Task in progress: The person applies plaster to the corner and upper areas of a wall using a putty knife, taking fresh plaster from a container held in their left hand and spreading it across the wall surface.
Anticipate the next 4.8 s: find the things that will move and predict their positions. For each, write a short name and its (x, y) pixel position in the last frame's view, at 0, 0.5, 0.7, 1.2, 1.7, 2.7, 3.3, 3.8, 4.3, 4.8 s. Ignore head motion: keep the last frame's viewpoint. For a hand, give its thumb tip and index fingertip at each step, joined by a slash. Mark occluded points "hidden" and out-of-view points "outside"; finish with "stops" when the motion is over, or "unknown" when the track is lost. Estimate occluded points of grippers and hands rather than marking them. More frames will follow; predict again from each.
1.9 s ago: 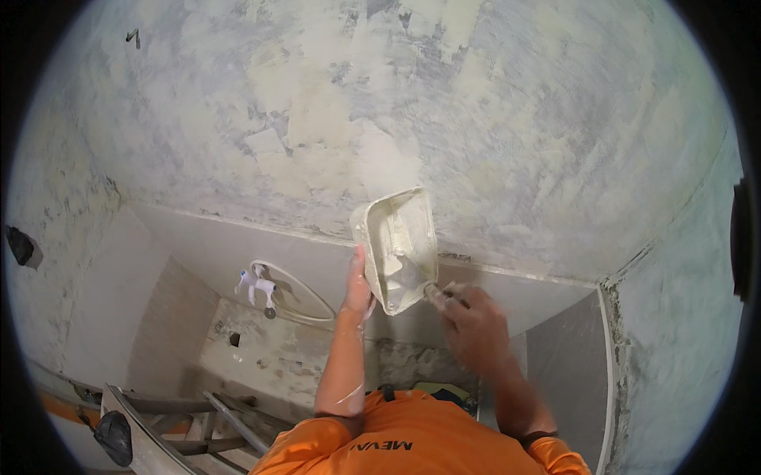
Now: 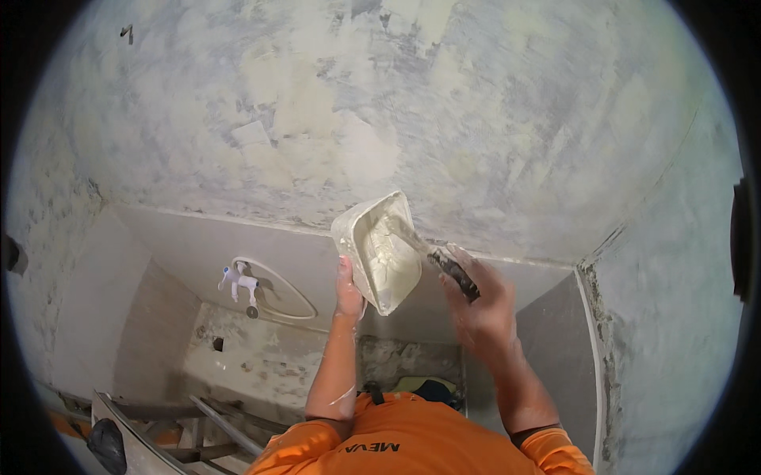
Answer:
white plastic plaster container: (378, 252) (363, 264) (364, 265) (382, 248) (373, 247) (355, 238) (372, 249) (388, 259) (377, 276) (479, 157)
putty knife with black and red handle: (438, 258) (429, 309) (404, 314) (424, 282) (423, 282) (468, 306) (437, 251) (409, 236) (427, 210) (534, 112)
left hand: (334, 254)/(358, 242) (325, 273)/(344, 253) (327, 277)/(344, 254) (338, 255)/(365, 239) (333, 251)/(359, 237) (311, 251)/(336, 232) (329, 247)/(364, 237) (351, 256)/(386, 254) (349, 270)/(380, 263) (423, 152)/(477, 156)
right hand: (447, 283)/(449, 258) (446, 313)/(444, 313) (419, 323)/(417, 328) (442, 300)/(436, 301) (444, 306)/(443, 290) (485, 331)/(487, 309) (449, 231)/(459, 227) (395, 190)/(418, 198) (430, 150)/(437, 176) (579, 142)/(567, 145)

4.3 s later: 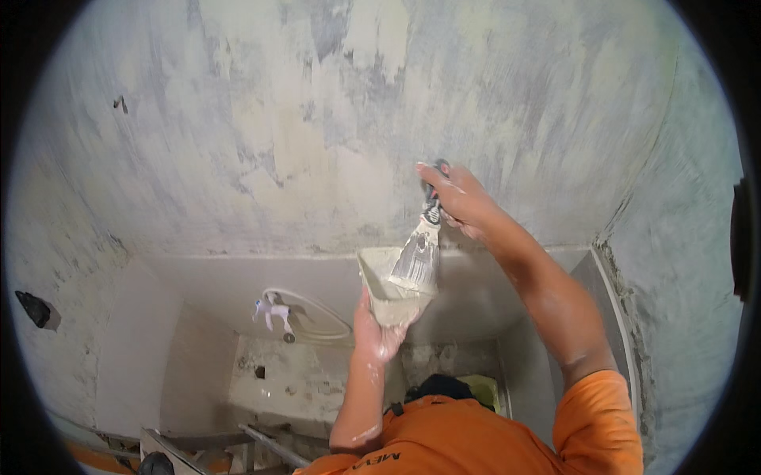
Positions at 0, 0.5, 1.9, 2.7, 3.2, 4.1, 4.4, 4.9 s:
white plastic plaster container: (395, 289) (464, 168) (476, 17) (482, 31) (480, 37) (461, 37) (470, 40) (480, 42)
putty knife with black and red handle: (429, 222) (511, 112) (555, 20) (558, 61) (559, 9) (572, 31) outside outside
left hand: (368, 287)/(396, 276) (410, 174)/(463, 166) (412, 12)/(471, 19) (423, 23)/(473, 29) (413, 28)/(464, 37) (395, 34)/(447, 36) (403, 34)/(455, 34) (412, 35)/(464, 38)
right hand: (422, 167)/(434, 188) (560, 131)/(549, 137) (549, 56)/(559, 25) (567, 96)/(568, 58) (558, 47)/(561, 21) (573, 56)/(576, 33) (580, 21)/outside (582, 29)/(587, 9)

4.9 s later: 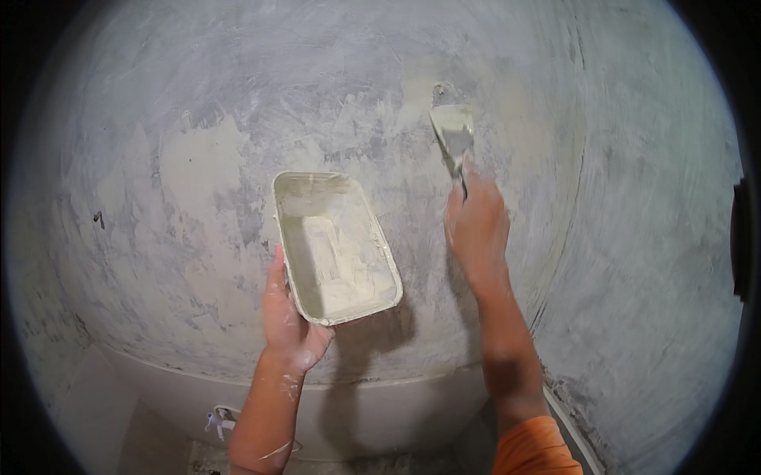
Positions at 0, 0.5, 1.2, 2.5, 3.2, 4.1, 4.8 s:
white plastic plaster container: (337, 248) (345, 248) (336, 243) (341, 247) (372, 229) (335, 241) (339, 241)
putty knife with black and red handle: (458, 156) (456, 168) (455, 168) (460, 149) (448, 135) (449, 245) (433, 220)
left hand: (276, 255)/(327, 243) (287, 252)/(339, 241) (282, 248)/(335, 236) (283, 253)/(325, 238) (316, 239)/(356, 219) (276, 249)/(318, 227) (294, 246)/(333, 224)
right hand: (456, 194)/(468, 164) (455, 200)/(465, 172) (458, 193)/(467, 168) (466, 154)/(459, 186) (456, 145)/(453, 177) (454, 250)/(446, 274) (438, 226)/(434, 258)

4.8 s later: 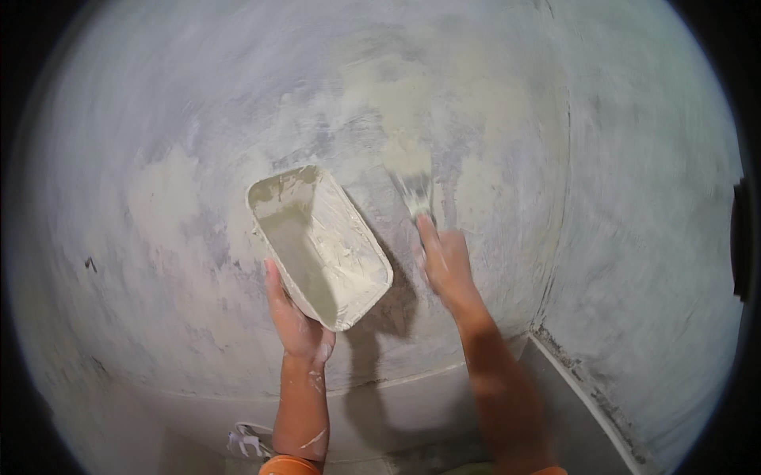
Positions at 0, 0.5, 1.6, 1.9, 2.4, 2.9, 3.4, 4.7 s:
white plastic plaster container: (319, 247) (333, 236) (320, 254) (312, 249) (327, 293) (354, 330) (329, 339) (311, 339)
putty knife with black and red handle: (420, 209) (431, 99) (436, 254) (472, 233) (447, 325) (433, 349) (389, 376) (375, 381)
left hand: (271, 260)/(310, 230) (276, 250)/(319, 226) (269, 266)/(305, 242) (262, 261)/(299, 236) (286, 300)/(316, 284) (312, 336)/(345, 325) (291, 356)/(317, 334) (283, 365)/(302, 339)
right hand: (426, 215)/(427, 249) (440, 114)/(443, 152) (443, 260)/(440, 287) (481, 241)/(477, 269) (458, 332)/(456, 353) (444, 365)/(435, 370) (397, 392)/(396, 366) (389, 400)/(383, 372)

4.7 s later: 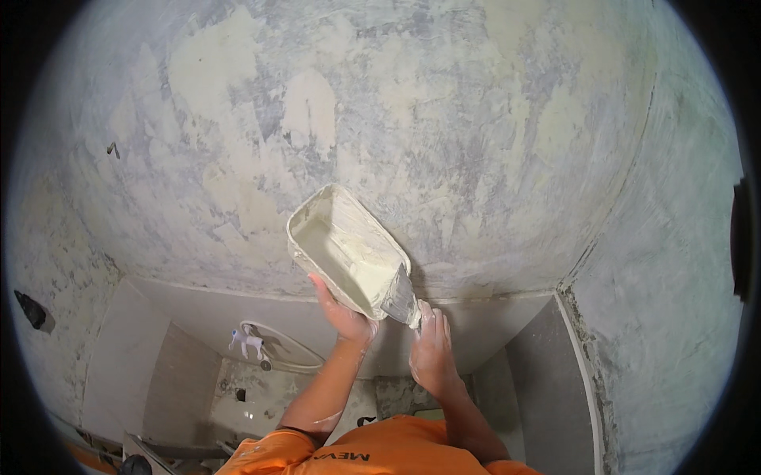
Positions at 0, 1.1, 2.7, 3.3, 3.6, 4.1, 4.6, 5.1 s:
white plastic plaster container: (348, 251) (358, 282) (335, 317) (371, 255) (446, 181) (447, 115) (355, 112) (353, 129)
putty knife with black and red handle: (408, 311) (437, 317) (385, 317) (450, 230) (556, 164) (585, 38) (468, 22) outside
left hand: (311, 277)/(337, 248) (329, 274)/(333, 256) (318, 308)/(327, 314) (323, 256)/(361, 245) (384, 175)/(430, 168) (370, 115)/(423, 104) (286, 137)/(331, 108) (279, 151)/(328, 113)
right hand: (418, 335)/(421, 303) (460, 333)/(476, 306) (399, 282)/(399, 297) (481, 265)/(467, 246) (574, 223)/(554, 179) (584, 73)/(599, 43) (465, 68)/(476, 28) (503, 40)/(525, 3)

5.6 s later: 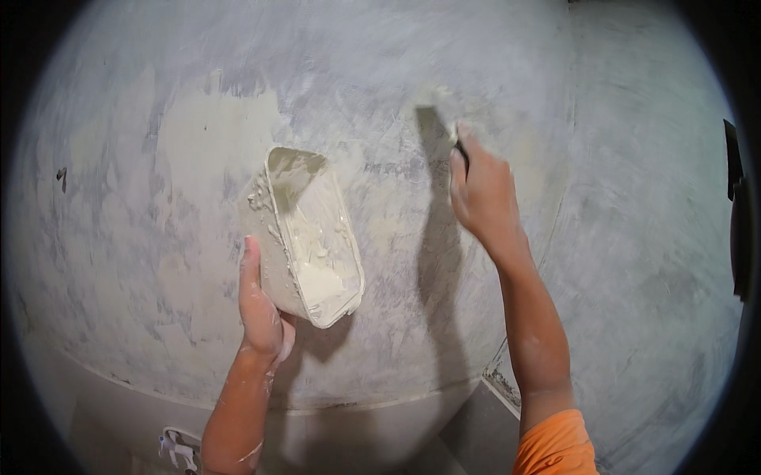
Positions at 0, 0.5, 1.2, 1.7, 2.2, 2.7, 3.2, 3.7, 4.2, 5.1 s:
white plastic plaster container: (306, 236) (311, 242) (304, 247) (302, 260) (305, 255) (312, 255) (306, 255) (302, 274) (305, 348) (255, 369)
putty knife with black and red handle: (453, 131) (424, 221) (431, 195) (391, 266) (389, 173) (421, 110) (427, 109) (410, 182) (381, 314) (364, 411)
left hand: (247, 241)/(284, 223) (257, 248)/(291, 232) (255, 263)/(290, 241) (249, 271)/(278, 253) (255, 263)/(286, 248) (260, 262)/(292, 245) (254, 263)/(289, 245) (253, 282)/(281, 269) (267, 358)/(285, 342) (233, 393)/(249, 371)
right hand: (457, 161)/(460, 136) (433, 236)/(436, 208) (452, 221)/(446, 208) (399, 286)/(399, 261) (416, 202)/(413, 196) (441, 141)/(438, 127) (449, 139)/(450, 142) (426, 197)/(427, 195) (391, 328)/(384, 310) (377, 409)/(373, 422)

